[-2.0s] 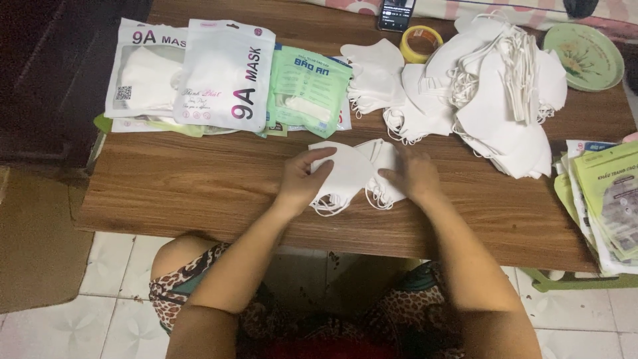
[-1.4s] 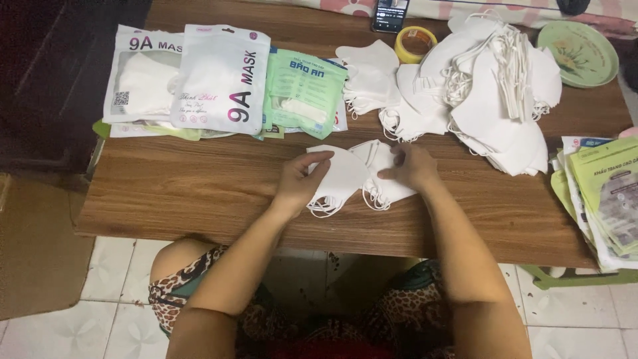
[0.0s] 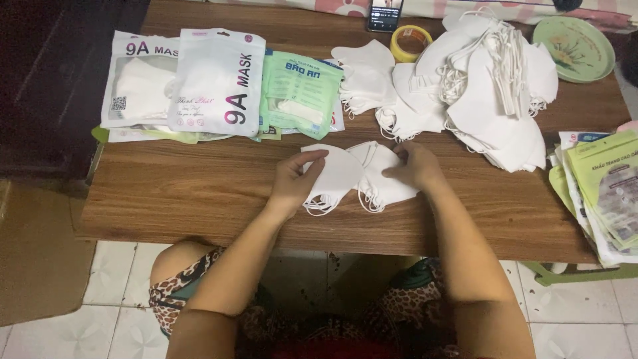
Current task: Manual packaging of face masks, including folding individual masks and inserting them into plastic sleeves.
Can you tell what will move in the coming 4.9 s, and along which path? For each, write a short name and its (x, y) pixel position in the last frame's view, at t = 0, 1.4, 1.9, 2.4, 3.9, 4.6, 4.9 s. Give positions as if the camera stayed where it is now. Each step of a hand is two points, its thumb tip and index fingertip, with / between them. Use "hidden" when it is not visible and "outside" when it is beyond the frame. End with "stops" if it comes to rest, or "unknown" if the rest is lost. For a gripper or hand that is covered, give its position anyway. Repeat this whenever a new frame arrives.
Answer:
stack of white folded masks: (332, 177) (341, 196) (337, 186) (334, 183) (333, 181) (333, 189) (337, 194)
white folded mask: (386, 177) (358, 197) (342, 183) (338, 181) (337, 178) hidden hidden
white folded mask: hidden (384, 170) (384, 170) (384, 170) (388, 168) (366, 196) (356, 195)
left hand: (324, 162)/(327, 154) (343, 176)/(344, 172) (329, 164)/(333, 164) (324, 161)/(329, 160) (324, 159)/(327, 158) (329, 164)/(332, 164) (334, 166)/(337, 168)
right hand: (387, 176)/(396, 156) (353, 181)/(356, 176) (374, 159)/(374, 157) (377, 175)/(390, 149) (391, 148)/(396, 144) (365, 175)/(368, 171) (358, 176)/(361, 172)

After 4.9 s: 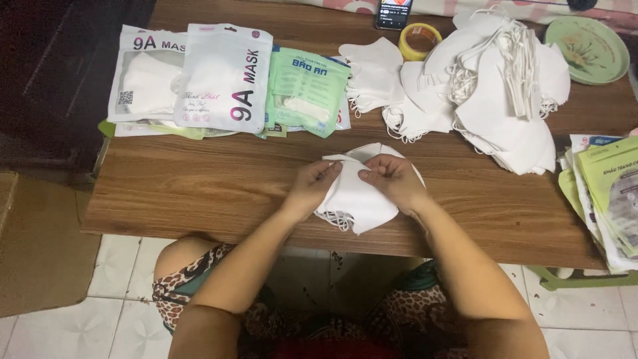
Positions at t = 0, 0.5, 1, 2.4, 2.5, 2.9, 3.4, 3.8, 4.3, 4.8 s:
stack of white folded masks: (341, 193) (345, 198) (345, 186) (335, 175) (335, 175) (336, 176) (332, 173) (327, 171) (338, 190) (342, 195)
white folded mask: (363, 195) (361, 200) (353, 186) (343, 173) (342, 173) (342, 174) (338, 173) hidden hidden hidden
white folded mask: (389, 158) (389, 158) (389, 158) (394, 179) (394, 178) (392, 174) (394, 160) (382, 193) (373, 204) (369, 203)
left hand: (339, 165)/(342, 168) (348, 171)/(349, 175) (337, 165)/(340, 161) (321, 155)/(327, 156) (322, 156)/(327, 157) (323, 156)/(328, 153) (321, 153)/(326, 150) (319, 156)/(321, 151) (339, 167)/(342, 166) (342, 170)/(347, 171)
right hand: (363, 176)/(366, 172) (356, 178)/(360, 176) (372, 162)/(371, 162) (380, 177)/(393, 153) (381, 177)/(394, 150) (390, 171)/(395, 152) (402, 145)/(401, 142) (377, 173)/(375, 168) (365, 185)/(363, 182) (361, 183)/(361, 182)

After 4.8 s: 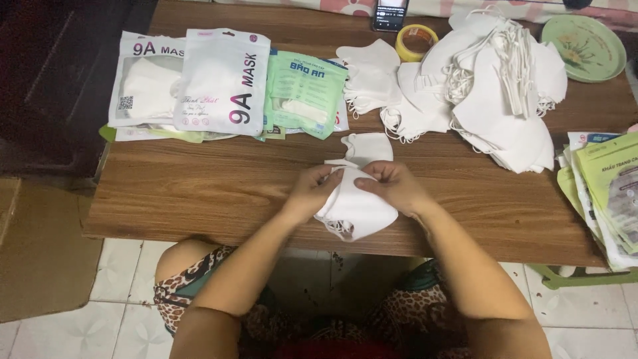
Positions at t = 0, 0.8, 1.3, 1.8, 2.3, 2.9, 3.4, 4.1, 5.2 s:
stack of white folded masks: (341, 196) (345, 203) (348, 204) (353, 207) (293, 149) (301, 153) (313, 161) stops
white folded mask: (363, 202) (359, 208) (360, 206) (359, 208) (295, 145) (303, 150) (316, 158) stops
small white mask: (369, 150) (369, 150) (369, 150) (369, 150) (364, 158) (381, 174) (389, 172) (378, 165) (377, 158)
left hand: (341, 171)/(345, 172) (343, 172)/(349, 181) (346, 173)/(350, 183) (350, 181)/(348, 181) (251, 125)/(258, 119) (263, 127)/(271, 125) (279, 133)/(287, 132) stops
right hand: (360, 184)/(360, 183) (355, 185)/(356, 184) (356, 184)/(357, 182) (356, 186)/(358, 182) (381, 169)/(380, 162) (388, 191)/(391, 148) (403, 185)/(399, 146) (382, 180)/(397, 153) (387, 182)/(378, 163)

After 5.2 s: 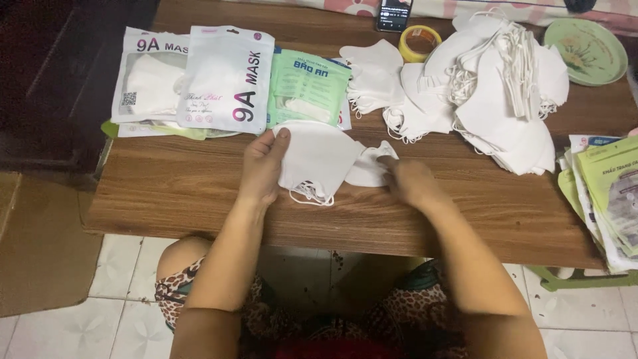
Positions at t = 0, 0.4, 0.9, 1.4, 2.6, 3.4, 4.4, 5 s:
stack of white folded masks: (317, 160) (313, 156) (335, 182) (345, 189) (311, 157) (351, 196) (342, 193) (346, 183)
small white mask: (380, 158) (379, 155) (377, 152) (377, 152) (324, 261) hidden hidden hidden
white folded mask: (366, 174) (383, 151) (351, 188) (350, 187) (314, 155) (355, 196) hidden hidden
left hand: (283, 131)/(290, 129) (291, 133)/(295, 131) (326, 153)/(327, 155) (333, 159)/(336, 162) (290, 136)/(291, 132) (338, 164)/(344, 166) (326, 159)/(331, 150) (310, 152)/(332, 154)
right hand: (389, 181)/(380, 162) (414, 141)/(409, 138) (362, 172)/(361, 178) (361, 175)/(361, 181) (336, 266)/(335, 267) (358, 185)/(361, 184) (358, 190)/(354, 175) (346, 196)/(352, 177)

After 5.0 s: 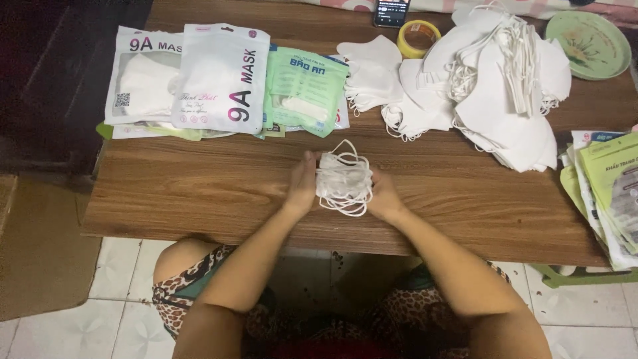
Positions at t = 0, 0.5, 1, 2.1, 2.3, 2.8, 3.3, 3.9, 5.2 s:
stack of white folded masks: (344, 182) (343, 210) (349, 204) (338, 187) (338, 188) stops
left hand: (307, 152)/(329, 154) (334, 163)/(340, 156) (347, 172)/(344, 178) (326, 147)/(337, 165) (326, 148)/(336, 165) (324, 153)/(333, 167) stops
right hand: (344, 195)/(350, 176) (351, 223)/(350, 199) (346, 186)/(359, 155) (364, 180)/(365, 146) (365, 182)/(361, 172) (362, 182)/(361, 173) (366, 177)/(361, 166) (367, 178)/(362, 164) (361, 184)/(359, 164)

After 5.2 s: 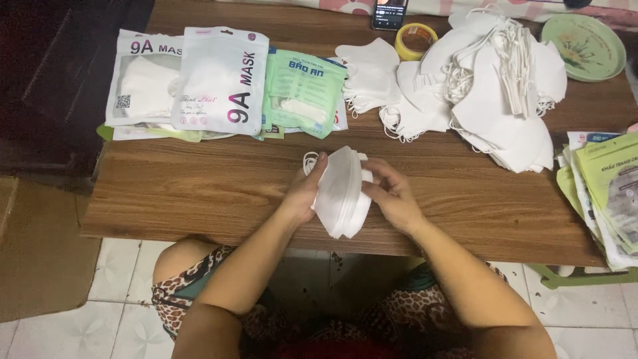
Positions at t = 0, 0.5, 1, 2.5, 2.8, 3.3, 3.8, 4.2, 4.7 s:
stack of white folded masks: (342, 191) (342, 191) (343, 192) (343, 193) (343, 193) (343, 208) (350, 173) (346, 173) (308, 136)
left hand: (323, 153)/(331, 169) (324, 153)/(334, 167) (323, 153)/(333, 168) (326, 154)/(332, 170) (326, 152)/(333, 171) (354, 189)/(347, 178) (357, 210)/(338, 142) (341, 194)/(335, 176) (320, 156)/(316, 148)
right hand: (361, 184)/(358, 164) (365, 178)/(360, 165) (364, 181)/(361, 167) (363, 181)/(359, 165) (362, 184)/(359, 161) (347, 213)/(348, 171) (356, 188)/(360, 162) (356, 187)/(359, 163) (537, 142)/(542, 132)

